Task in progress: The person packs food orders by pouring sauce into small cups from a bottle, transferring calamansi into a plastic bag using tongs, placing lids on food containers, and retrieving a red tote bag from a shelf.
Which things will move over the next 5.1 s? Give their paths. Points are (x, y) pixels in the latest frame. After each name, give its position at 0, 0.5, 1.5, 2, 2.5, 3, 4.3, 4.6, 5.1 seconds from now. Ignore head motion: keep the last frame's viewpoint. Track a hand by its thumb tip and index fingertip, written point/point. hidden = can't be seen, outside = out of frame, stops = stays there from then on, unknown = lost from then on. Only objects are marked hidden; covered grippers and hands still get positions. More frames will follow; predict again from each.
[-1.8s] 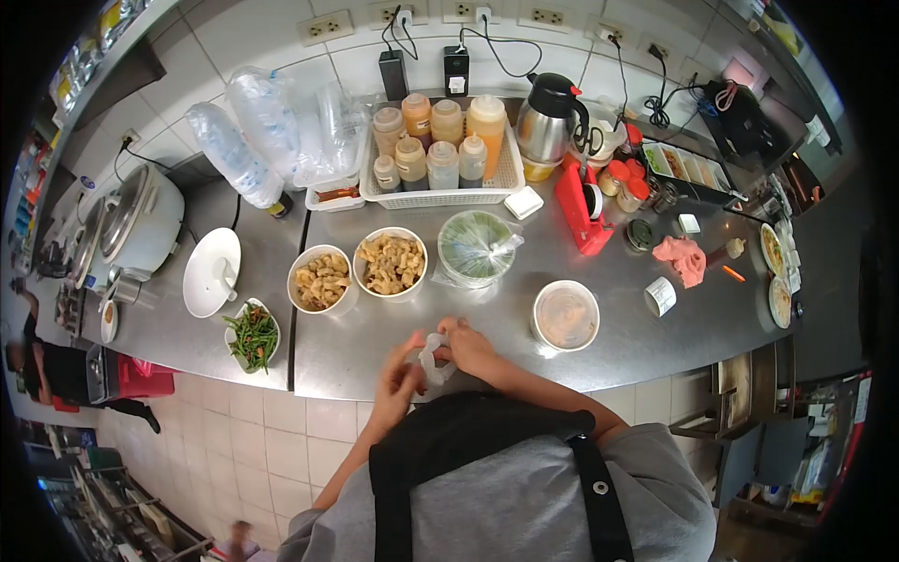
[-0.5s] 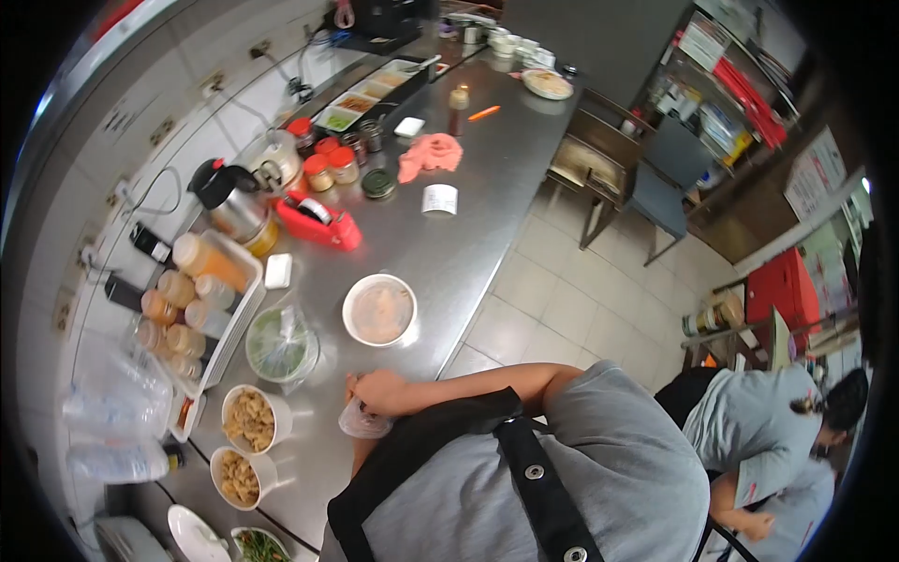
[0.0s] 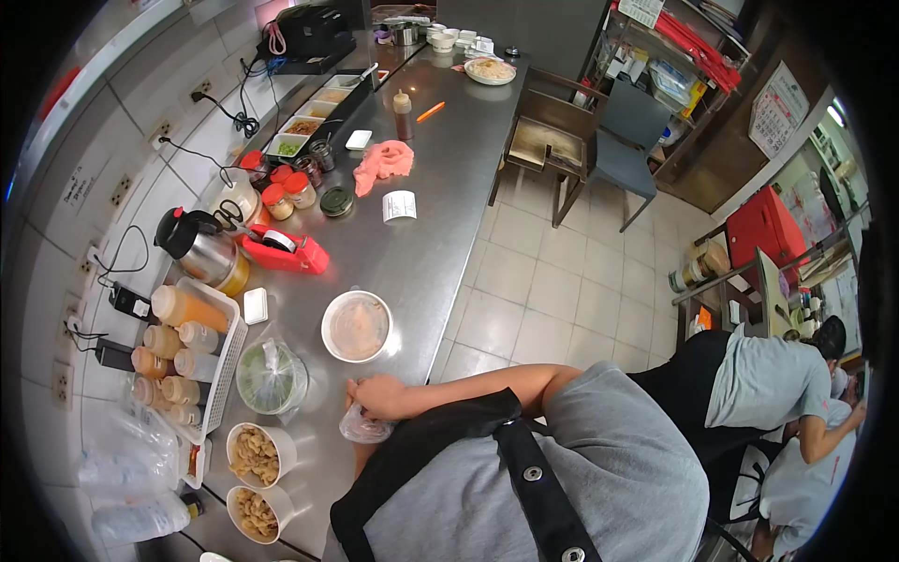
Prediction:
small clear plastic bag: (364, 424) (359, 421) (330, 433) (337, 423) (338, 424) (337, 422) (343, 442) (335, 450) (401, 403)
left hand: (384, 406)/(360, 391) (385, 403)/(360, 389) (368, 431)/(333, 423) (374, 446)/(321, 448) (376, 444)/(326, 445) (376, 447)/(327, 445) (330, 459)/(327, 450) (330, 469)/(308, 458) (413, 402)/(402, 385)
right hand: (369, 416)/(357, 391) (345, 402)/(342, 391) (333, 456)/(329, 451) (228, 271)/(241, 281) (301, 258)/(305, 241) (286, 235)/(295, 234) (351, 419)/(340, 423) (349, 445)/(331, 433) (420, 393)/(400, 390)

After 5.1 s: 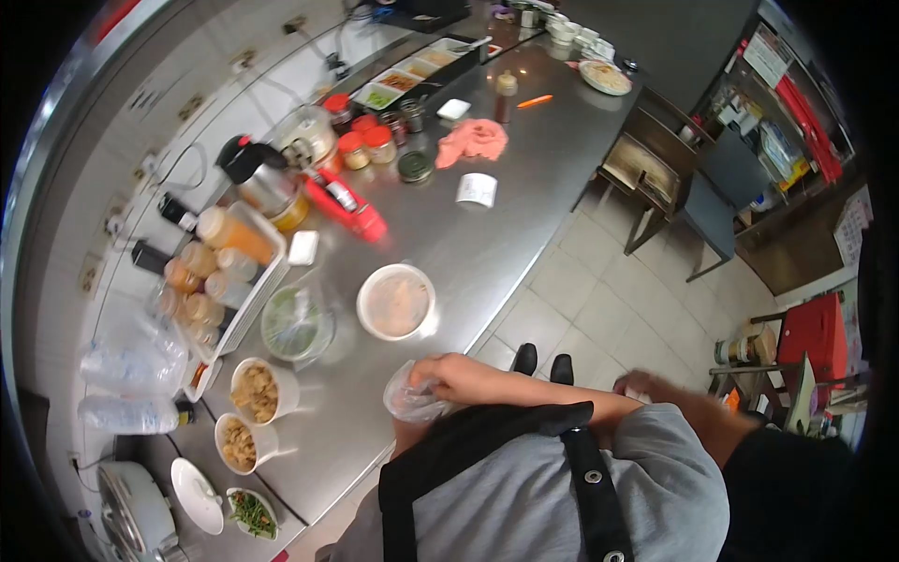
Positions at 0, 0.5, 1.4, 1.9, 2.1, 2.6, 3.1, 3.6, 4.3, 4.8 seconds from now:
small clear plastic bag: (413, 393) (516, 256) (549, 122) (553, 138) (552, 142) (562, 115) (556, 124) (564, 112) (557, 109) (546, 131)
steel pot of calamansi: hidden (524, 14) (524, 14) (524, 14) (527, 15) (551, 50) (570, 78) stops
small metal tongs: hidden hidden hidden hidden (524, 10) (524, 10) (524, 10) (516, 119) (523, 131) (523, 116)
green calamansi: hidden hidden hidden hidden hidden hidden hidden hidden (558, 113) (546, 135)
left hand: (426, 395)/(421, 375) (548, 266)/(515, 243) (559, 120)/(550, 119) (552, 134)/(536, 136) (553, 137)/(537, 140) (571, 112)/(560, 111) (573, 144)/(538, 122) (564, 112)/(556, 113) (551, 123)/(541, 112) (564, 131)/(540, 127)
right hand: (435, 393)/(415, 383) (572, 199)/(560, 195) (552, 36)/(551, 36) (523, 19)/(525, 12) (528, 15)/(531, 15) (560, 58)/(561, 58) (575, 88)/(564, 76) (560, 70)/(557, 63) (575, 71)/(569, 64) (562, 75)/(560, 68)

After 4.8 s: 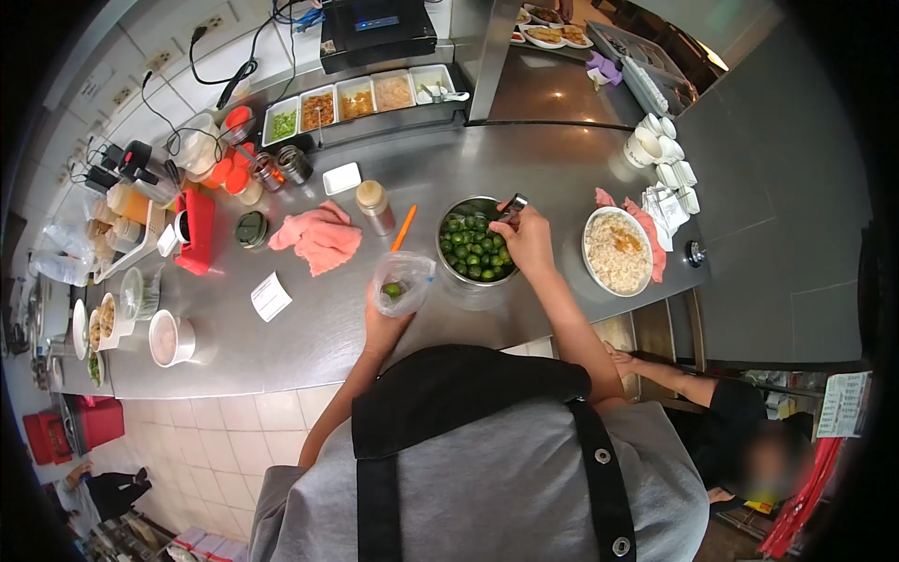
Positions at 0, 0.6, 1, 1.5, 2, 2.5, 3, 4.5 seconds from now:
small clear plastic bag: (402, 284) (405, 298) (402, 289) (395, 296) (402, 295) (401, 294) (392, 295) (399, 319)
small metal tongs: (508, 211) (488, 215) (489, 204) (418, 272) (519, 210) (477, 231) (398, 278) hidden
green calamansi: hidden hidden hidden hidden hidden (439, 252) (385, 308) hidden
left hand: (419, 302)/(393, 275) (413, 305)/(394, 282) (416, 302)/(397, 281) (416, 299)/(393, 278) (417, 303)/(393, 282) (416, 302)/(393, 281) (413, 300)/(394, 280) (434, 348)/(438, 339)
right hand: (494, 224)/(505, 210) (471, 230)/(473, 216) (467, 216)/(481, 204) (403, 292)/(405, 272) (500, 224)/(510, 208) (457, 249)/(461, 231) (389, 296)/(386, 279) (390, 307)/(382, 300)

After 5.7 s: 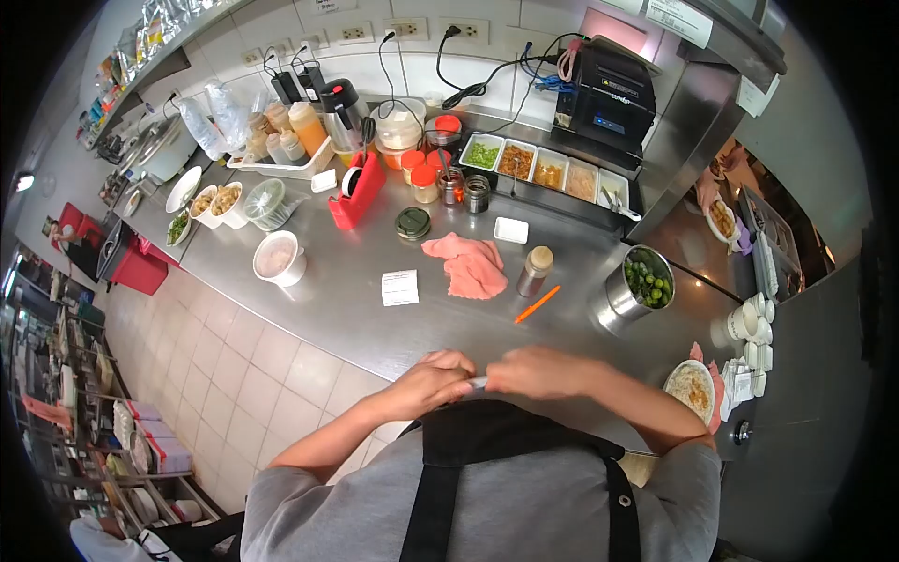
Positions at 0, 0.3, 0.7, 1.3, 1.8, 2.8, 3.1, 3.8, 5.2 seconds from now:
small clear plastic bag: (478, 382) (465, 282) (453, 351) (438, 331) (427, 341) (348, 329) (261, 335) (226, 236) (257, 226)
white paper tub with clear lid: (278, 259) (278, 259) (278, 259) (278, 259) (278, 259) (278, 259) (278, 256) (259, 182) (280, 180)
left hand: (470, 389)/(471, 383) (449, 298)/(462, 296) (445, 349)/(446, 350) (433, 331)/(434, 324) (421, 330)/(422, 316) (346, 329)/(354, 333) (249, 326)/(257, 332) (237, 242)/(225, 231) (266, 237)/(255, 204)
right hand: (494, 389)/(503, 386) (447, 337)/(442, 348) (454, 337)/(457, 333) (440, 330)/(441, 309) (422, 340)/(418, 332) (337, 300)/(344, 302) (286, 254)/(293, 252) (262, 166)/(266, 176) (298, 215)/(303, 213)

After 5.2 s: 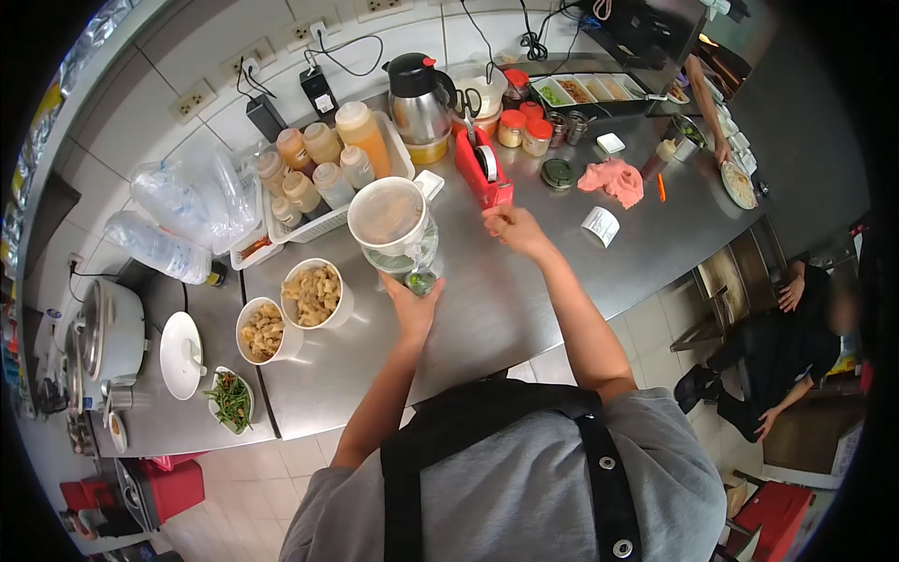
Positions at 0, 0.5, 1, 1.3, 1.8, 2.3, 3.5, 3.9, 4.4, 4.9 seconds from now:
small clear plastic bag: (420, 280) (439, 272) (439, 272) (439, 272) (439, 272) (439, 272) (439, 272) (439, 272) (458, 300) (451, 304)
white paper tub with clear lid: (388, 216) (388, 216) (388, 216) (388, 216) (388, 216) (388, 216) (388, 216) (406, 209) (466, 233) (489, 247)
bagged tub of greens: (400, 254) (400, 254) (400, 254) (400, 254) (400, 254) (400, 254) (400, 254) (424, 250) (472, 276) (474, 288)
long strip of clear tape: hidden hidden hidden hidden (495, 337) (424, 309) (480, 315) (489, 285) (511, 270) hidden
left hand: (442, 282)/(380, 261) (506, 258)/(492, 238) (505, 182)/(508, 200) (506, 205)/(493, 207) (283, 214)/(286, 214) (325, 230)/(324, 229) (376, 231)/(375, 223) (389, 227)/(388, 219) (453, 243)/(446, 225) (476, 242)/(476, 229)
right hand: (493, 219)/(486, 217) (495, 171)/(498, 180) (644, 411)/(649, 416) (632, 403)/(636, 408) (542, 368)/(555, 368) (507, 382)/(518, 380) (542, 340)/(556, 338) (545, 281)/(558, 279) (530, 242)/(542, 236) (521, 241)/(513, 229)

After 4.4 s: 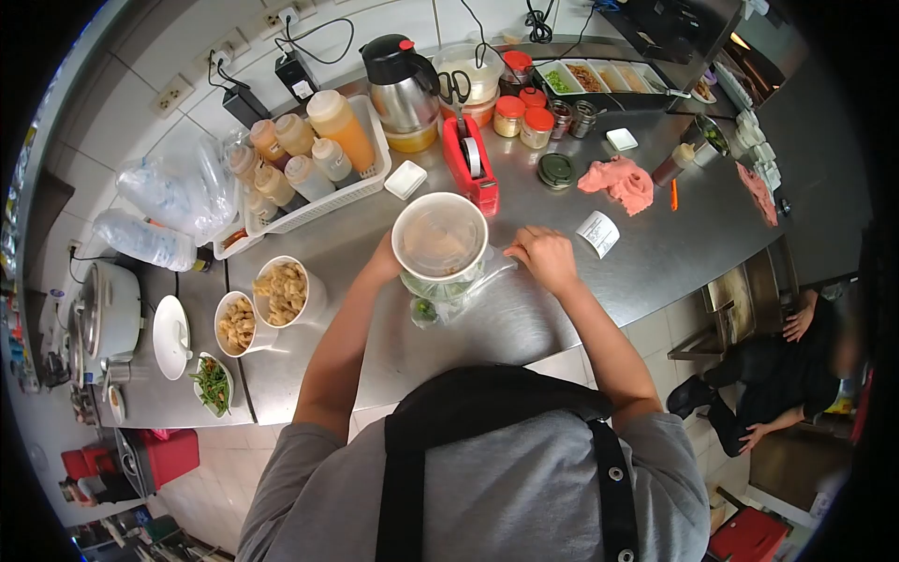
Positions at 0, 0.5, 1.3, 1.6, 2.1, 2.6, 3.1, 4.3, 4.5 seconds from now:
small clear plastic bag: (423, 311) (415, 315) (460, 324) stops
white paper tub with clear lid: (440, 237) (462, 255) (469, 246) stops
bagged tub of greens: (442, 284) (444, 297) (463, 287) stops
white dish of green vegetables: (212, 384) (212, 384) (212, 384) (212, 384) (213, 384) (195, 409) (422, 237) (655, 246) (655, 246)
left hand: (425, 247)/(421, 226) (449, 248)/(452, 232) (414, 261)/(419, 249) (233, 415)/(235, 402) (217, 408)/(226, 404) (198, 433)/(208, 427) (358, 279)/(373, 271) (574, 365)/(559, 373) (514, 366)/(501, 380)
right hand: (508, 253)/(523, 247) (499, 250)/(492, 236) (519, 173)/(523, 166) (507, 232)/(515, 229) (405, 261)/(414, 253) (593, 245)/(596, 242) (646, 272)/(648, 272) (589, 400)/(594, 406) (561, 392)/(555, 397)

